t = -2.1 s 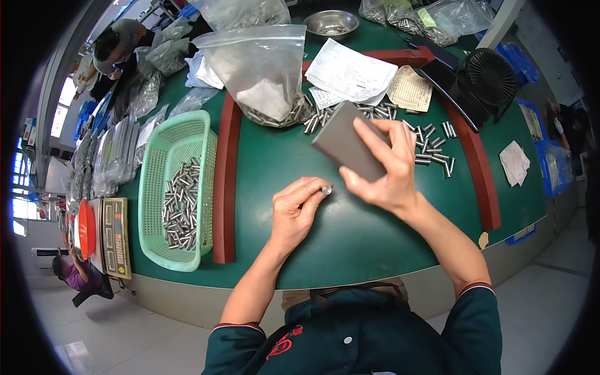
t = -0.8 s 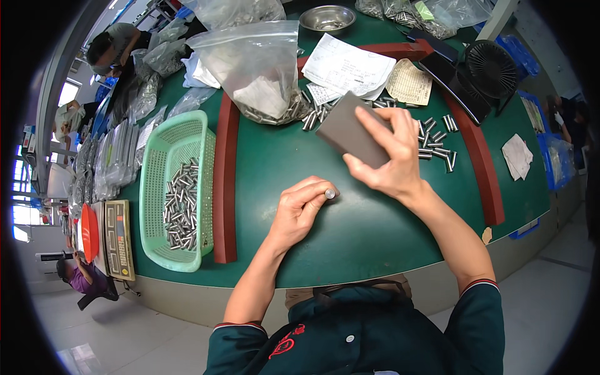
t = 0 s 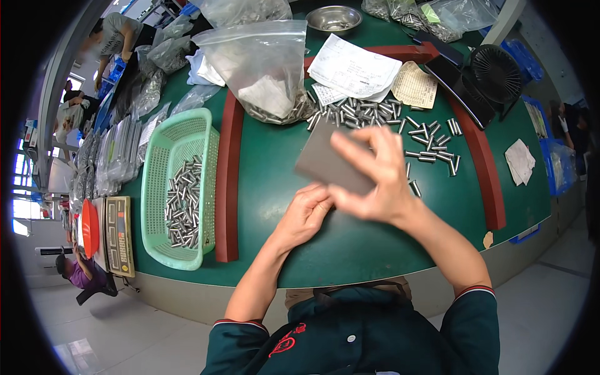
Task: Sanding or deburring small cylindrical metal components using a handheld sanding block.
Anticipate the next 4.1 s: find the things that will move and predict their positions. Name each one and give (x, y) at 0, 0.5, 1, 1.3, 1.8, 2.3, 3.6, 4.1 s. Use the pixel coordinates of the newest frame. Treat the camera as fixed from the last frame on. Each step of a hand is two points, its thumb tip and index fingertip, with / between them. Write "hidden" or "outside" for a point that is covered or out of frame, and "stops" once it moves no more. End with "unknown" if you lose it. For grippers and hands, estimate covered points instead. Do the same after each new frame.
gray sanding block: (339, 159) (353, 172) (349, 185) (337, 200) (343, 182) (359, 146) (335, 177) (349, 167)
left hand: (328, 199)/(336, 199) (308, 188)/(315, 177) (310, 186)/(315, 180) (307, 185)/(313, 177) (308, 191)/(317, 180) (318, 192)/(323, 189) (321, 199)/(326, 194) (341, 206)/(346, 200)
right hand: (334, 190)/(333, 139) (359, 201)/(346, 155) (354, 212)/(337, 171) (346, 225)/(327, 183) (349, 213)/(333, 165) (355, 176)/(356, 126) (339, 205)/(331, 155) (354, 199)/(349, 148)

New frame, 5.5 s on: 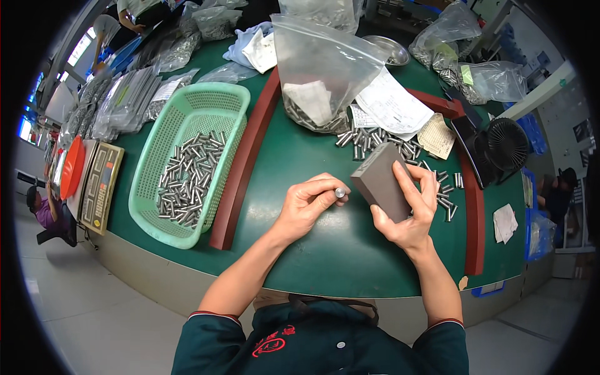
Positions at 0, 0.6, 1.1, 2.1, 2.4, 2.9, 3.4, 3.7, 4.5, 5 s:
gray sanding block: (384, 182) (355, 212) (361, 207) (375, 191) (374, 189) (372, 193) (376, 189) (375, 191) (365, 207) (359, 216)
left hand: (334, 195)/(345, 194) (322, 192)/(330, 185) (326, 194)/(331, 186) (328, 188)/(333, 184) (328, 192)/(334, 186) (329, 196)/(335, 187) (329, 194)/(334, 187) (329, 193)/(333, 185) stops
right hand: (373, 208)/(392, 164) (349, 239)/(353, 196) (356, 236)/(364, 190) (368, 220)/(382, 172) (366, 218)/(380, 172) (364, 218)/(375, 176) (367, 215)/(381, 172) (366, 216)/(380, 173) (361, 234)/(366, 190) (358, 247)/(354, 203)

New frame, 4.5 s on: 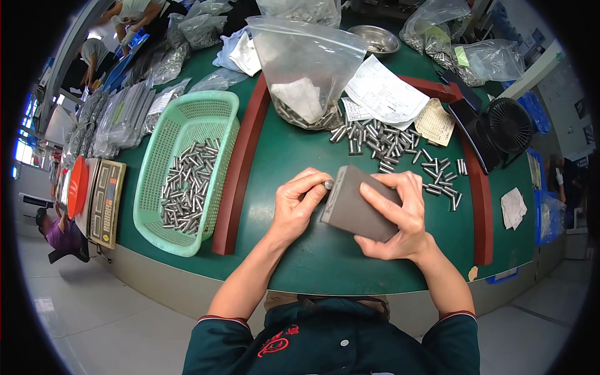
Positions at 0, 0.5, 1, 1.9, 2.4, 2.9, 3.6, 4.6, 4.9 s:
gray sanding block: (362, 203) (357, 212) (359, 215) (364, 212) (360, 218) (372, 201) (371, 202) (371, 210) (371, 211)
right hand: (361, 231)/(361, 185) (359, 244)/(349, 200) (362, 247)/(350, 198) (368, 248)/(355, 196) (366, 252)/(351, 201) (376, 233)/(365, 181) (395, 211)/(357, 186) (395, 215)/(356, 195) (395, 217)/(355, 196)

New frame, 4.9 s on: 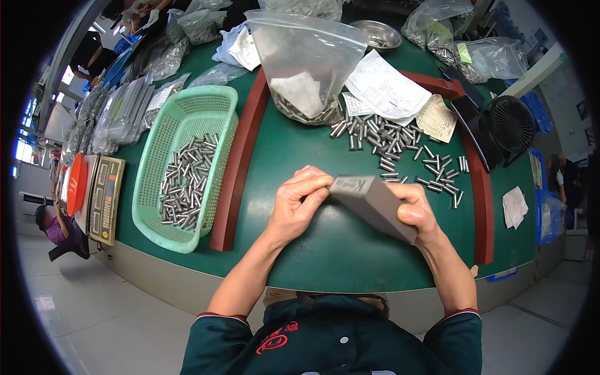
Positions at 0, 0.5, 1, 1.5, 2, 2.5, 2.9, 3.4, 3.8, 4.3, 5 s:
gray sanding block: (372, 207) (370, 213) (373, 206) (369, 212) (374, 202) (383, 191) (373, 203) (373, 205) (376, 201) (373, 204) (377, 196)
right hand: (397, 215)/(356, 192) (394, 219)/(355, 195) (396, 215)/(356, 195) (393, 215)/(355, 195) (399, 210)/(357, 194) (408, 194)/(369, 182) (396, 213)/(359, 187) (393, 212)/(358, 187) (401, 209)/(363, 183) (393, 212)/(358, 185) (380, 226)/(375, 171)

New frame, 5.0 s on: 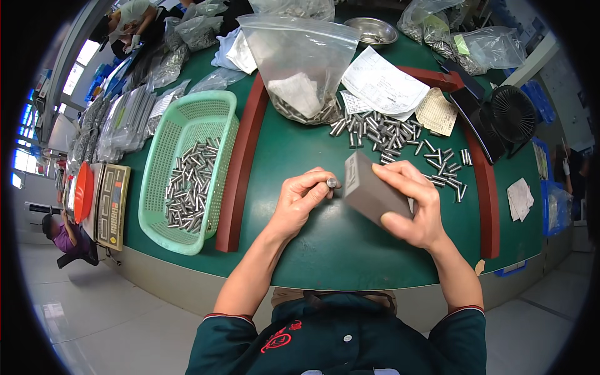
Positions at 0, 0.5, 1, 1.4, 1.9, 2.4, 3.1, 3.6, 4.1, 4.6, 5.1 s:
gray sanding block: (376, 192) (364, 210) (366, 213) (367, 214) (369, 214) (371, 213) (372, 213) (374, 209) (372, 210) (412, 169) (390, 168)
right hand: (380, 222)/(373, 168) (369, 240)/(355, 197) (372, 244)/(357, 200) (376, 245)/(356, 200) (378, 244)/(356, 198) (381, 245)/(358, 197) (382, 243)/(360, 196) (383, 241)/(364, 189) (381, 241)/(360, 191) (444, 172)/(400, 153) (392, 192)/(377, 160)

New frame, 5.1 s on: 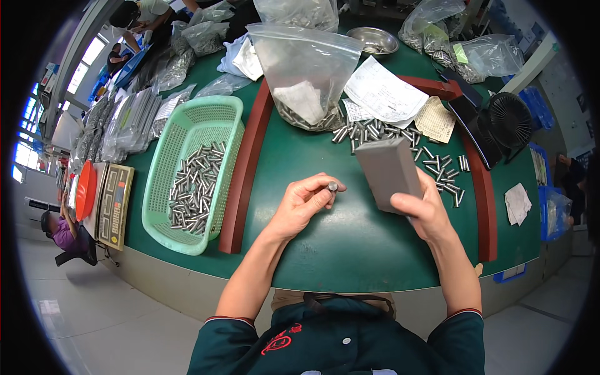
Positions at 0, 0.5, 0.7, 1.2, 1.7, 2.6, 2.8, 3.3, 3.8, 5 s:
gray sanding block: (390, 174) (379, 185) (373, 194) (367, 199) (370, 199) (371, 200) (373, 199) (367, 205) (374, 196) (367, 207)
left hand: (330, 194)/(338, 190) (325, 184)/(328, 180) (321, 182)/(324, 177) (323, 183)/(328, 178) (324, 185)/(333, 185) stops
right hand: (392, 196)/(378, 167) (380, 204)/(391, 165) (378, 209)/(386, 169) (378, 212)/(371, 180) (381, 212)/(379, 175) (380, 215)/(381, 178) (379, 215)/(380, 177) (376, 219)/(375, 183) (383, 209)/(385, 173) (380, 216)/(376, 183)

